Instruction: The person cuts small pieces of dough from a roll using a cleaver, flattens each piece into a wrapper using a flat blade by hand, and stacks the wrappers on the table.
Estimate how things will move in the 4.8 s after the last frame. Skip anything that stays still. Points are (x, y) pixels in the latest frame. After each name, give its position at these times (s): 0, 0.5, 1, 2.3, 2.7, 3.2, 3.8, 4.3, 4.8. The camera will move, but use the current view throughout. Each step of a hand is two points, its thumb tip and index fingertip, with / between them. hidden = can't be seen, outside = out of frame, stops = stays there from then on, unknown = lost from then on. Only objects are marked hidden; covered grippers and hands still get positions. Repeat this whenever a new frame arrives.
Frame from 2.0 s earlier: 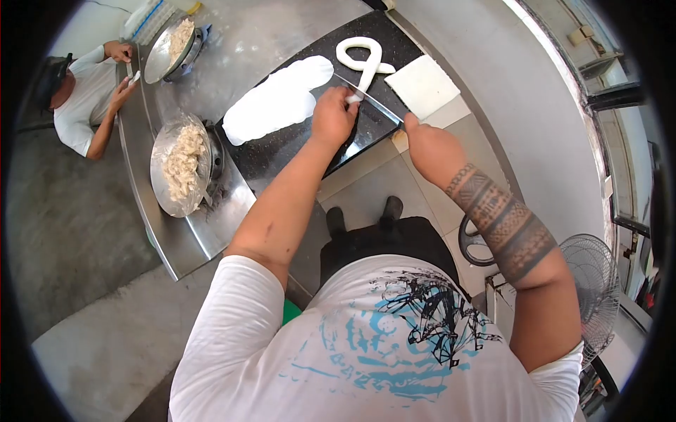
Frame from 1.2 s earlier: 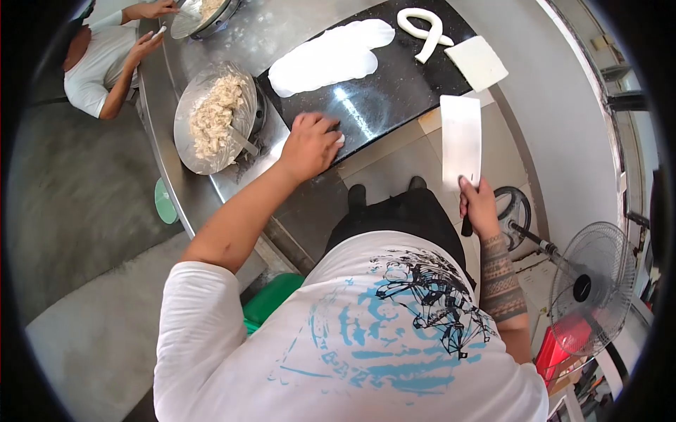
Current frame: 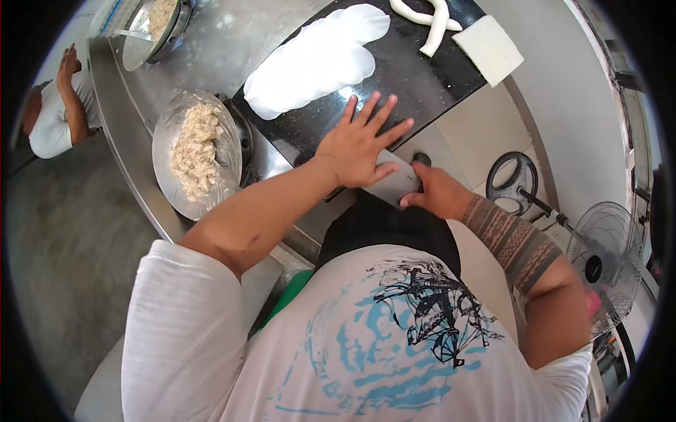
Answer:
steel cleaver: (391, 179) (385, 189) (378, 182) (430, 153) (374, 189) (469, 190) (528, 132) (462, 121) (503, 52)
long white dough roll: (435, 16) (435, 16) (435, 16) (435, 16) (435, 16) (435, 16) (455, 1) (433, 53) (431, 54)
small white dough piece: hidden hidden hidden (343, 144) (365, 131) (378, 59) (374, 59) stops
left hand: (396, 167)/(413, 122) (391, 178)/(417, 137) (385, 173)/(416, 136) (344, 131)/(343, 121) (356, 114)/(358, 102) (372, 51)/(365, 39) (463, 39)/(446, 37) (410, 122)/(399, 109) (352, 132)/(347, 118)
right hand: (405, 205)/(411, 178) (394, 209)/(405, 183) (385, 209)/(396, 182) (441, 198)/(450, 184) (400, 222)/(406, 205) (476, 229)/(480, 216) (524, 175)/(522, 169) (502, 164)/(506, 157) (520, 107)/(518, 110)

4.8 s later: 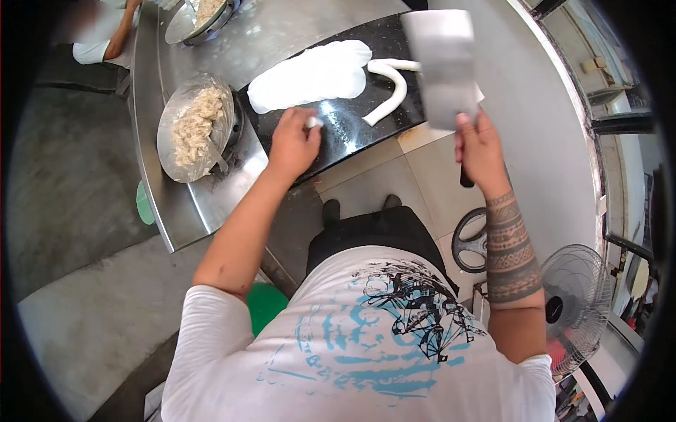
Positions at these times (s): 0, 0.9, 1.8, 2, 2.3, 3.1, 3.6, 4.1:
steel cleaver: (444, 74) (446, 200) (346, 153) (340, 152) (355, 151) (336, 161) (367, 139) (361, 181)
small white dough piece: (314, 122) hidden (314, 160) (311, 155) (317, 155) (308, 156) (321, 148) (313, 145)
left hand: (317, 128)/(315, 117) (365, 167)/(375, 123) (347, 134)/(365, 104) (345, 138)/(366, 105) (358, 137)/(380, 105) (345, 147)/(370, 117) (370, 108)/(386, 81) (327, 125)/(323, 121)
right hand: (455, 117)/(456, 122) (436, 233)/(437, 234) (361, 175)/(371, 157) (349, 179)/(359, 165) (360, 176)/(375, 157) (342, 188)/(354, 169) (375, 158)/(391, 148) (378, 216)/(391, 205)

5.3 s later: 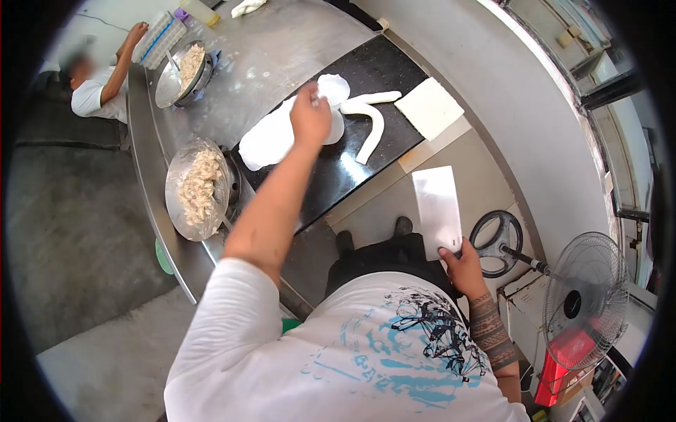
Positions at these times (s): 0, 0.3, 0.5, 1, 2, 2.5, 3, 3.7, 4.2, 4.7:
steel cleaver: (438, 213) (432, 180) (396, 162) (372, 163) (428, 249) (317, 227) (329, 200) (322, 212) (338, 169) (312, 242)
small white dough piece: hidden hidden hidden (337, 168) hidden hidden (289, 215) (285, 216) (294, 207) (281, 208)
left hand: (324, 97)/(315, 90) (374, 158)/(360, 148) (363, 168)/(350, 160) (344, 165)/(334, 159) (345, 225)/(349, 185) (319, 218)/(329, 184) (328, 183)/(336, 152) (327, 200)/(342, 166) (295, 159)/(278, 136) (289, 202)/(284, 191)
right hand: (441, 251)/(446, 246) (442, 221)/(446, 210) (429, 198)/(434, 191) (409, 182)/(413, 176) (420, 280)/(425, 280) (332, 246)/(337, 227) (341, 223)/(352, 204) (327, 237)/(340, 218) (354, 199)/(367, 188) (328, 265)/(341, 251)

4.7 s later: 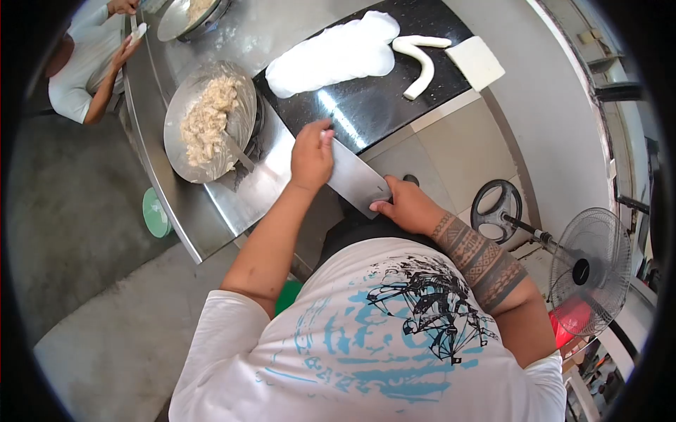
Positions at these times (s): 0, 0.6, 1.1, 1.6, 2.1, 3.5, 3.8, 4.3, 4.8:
steel cleaver: (355, 179) (466, 210) (465, 197) (465, 192) (461, 182) (456, 160) (398, 139) (375, 166) (368, 169)
left hand: (334, 131)/(325, 119) (351, 126)/(340, 93) (360, 157)/(358, 124) (348, 163)/(341, 131) (353, 163)/(360, 138) (393, 163)/(402, 119) (349, 91)/(331, 54) (381, 153)/(393, 114) (373, 162)/(395, 122)
right hand: (374, 206)/(387, 191) (464, 248)/(471, 236) (466, 235)/(473, 227) (467, 229)/(473, 223) (466, 221)/(471, 213) (457, 197)/(462, 192) (417, 181)/(422, 165) (391, 189)/(393, 172) (378, 196)/(391, 176)

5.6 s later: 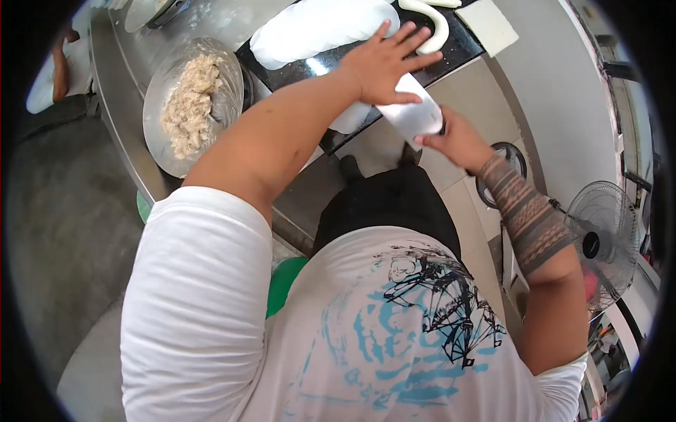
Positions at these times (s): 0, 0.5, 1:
steel cleaver: (409, 109) (394, 110) (401, 119)
right hand: (420, 140)/(426, 118) (405, 136)/(413, 117) (409, 148)/(416, 126)

